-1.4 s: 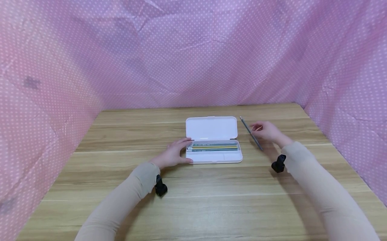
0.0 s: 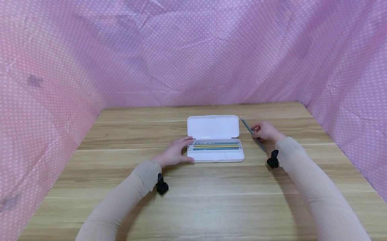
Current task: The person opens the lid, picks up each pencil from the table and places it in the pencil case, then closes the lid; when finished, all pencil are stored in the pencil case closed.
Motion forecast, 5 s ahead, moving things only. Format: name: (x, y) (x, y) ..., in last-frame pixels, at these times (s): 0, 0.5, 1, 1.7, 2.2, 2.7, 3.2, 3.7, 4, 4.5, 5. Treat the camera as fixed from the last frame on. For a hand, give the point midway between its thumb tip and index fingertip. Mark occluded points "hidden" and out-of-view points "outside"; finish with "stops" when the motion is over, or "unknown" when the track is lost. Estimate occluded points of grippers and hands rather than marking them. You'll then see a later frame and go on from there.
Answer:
teal striped pencil: (253, 134) (255, 137) (260, 137) (262, 136) (253, 138) (240, 140) (233, 142) (226, 142) (219, 143) (214, 143) (214, 144)
right hand: (252, 134) (254, 137) (259, 136) (263, 135) (253, 138) (240, 139) (232, 142) (224, 143) (219, 143) (213, 143) (212, 144)

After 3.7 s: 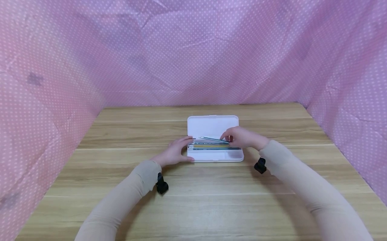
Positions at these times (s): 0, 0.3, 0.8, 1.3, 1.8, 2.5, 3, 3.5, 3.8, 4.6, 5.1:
teal striped pencil: (226, 142) (219, 143) (214, 143) (214, 144) (214, 144) (214, 144) (214, 144) (214, 144) (214, 144) (214, 144) hidden
right hand: (224, 143) (219, 143) (213, 143) (212, 144) (213, 144) (215, 127) (217, 116) (211, 118) (212, 118) (206, 127) (218, 142)

